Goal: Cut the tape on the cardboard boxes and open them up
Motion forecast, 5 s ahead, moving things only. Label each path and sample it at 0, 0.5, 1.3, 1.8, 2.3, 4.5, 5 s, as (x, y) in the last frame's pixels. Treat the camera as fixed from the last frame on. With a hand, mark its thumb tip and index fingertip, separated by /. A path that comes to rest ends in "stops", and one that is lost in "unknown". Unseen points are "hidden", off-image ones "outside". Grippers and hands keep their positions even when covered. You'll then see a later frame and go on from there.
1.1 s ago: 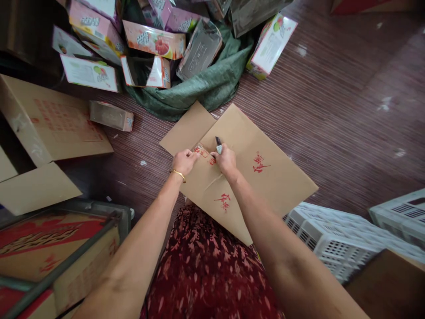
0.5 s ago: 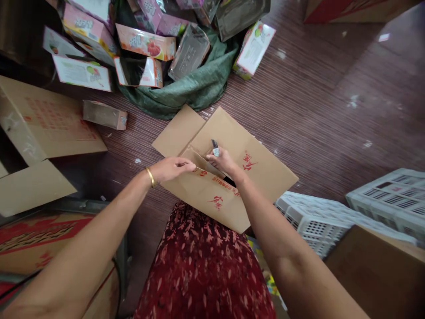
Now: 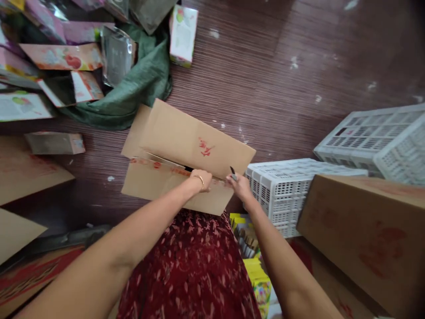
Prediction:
small knife with pale handle: (234, 175) (223, 164) (233, 184) (232, 179) (232, 182) (216, 181) (193, 166)
left hand: (209, 191)/(207, 182) (228, 191)/(224, 192) unknown
right hand: (229, 177)/(228, 180) (220, 169)/(220, 170) (232, 184)/(226, 185) (233, 180)/(226, 183) (229, 184)/(225, 191) (210, 182)/(209, 184) (195, 159)/(194, 160)

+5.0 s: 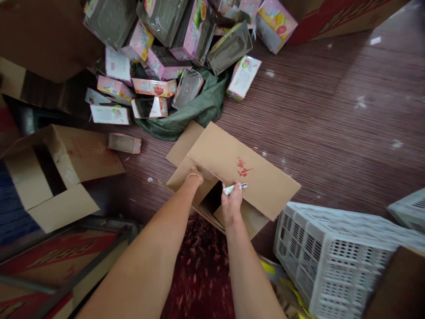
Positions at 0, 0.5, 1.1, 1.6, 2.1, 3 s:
brown cardboard box with red logos: (229, 184) (226, 184) (228, 186) (230, 184) (231, 185) (223, 198)
small knife with pale handle: (234, 188) (233, 189) (237, 186) (241, 186) (245, 186) (240, 191)
left hand: (203, 171)/(196, 169) (204, 172)/(196, 170) (204, 169)/(201, 166) (205, 169)/(202, 166) (225, 175)/(223, 174) (203, 200)/(202, 193)

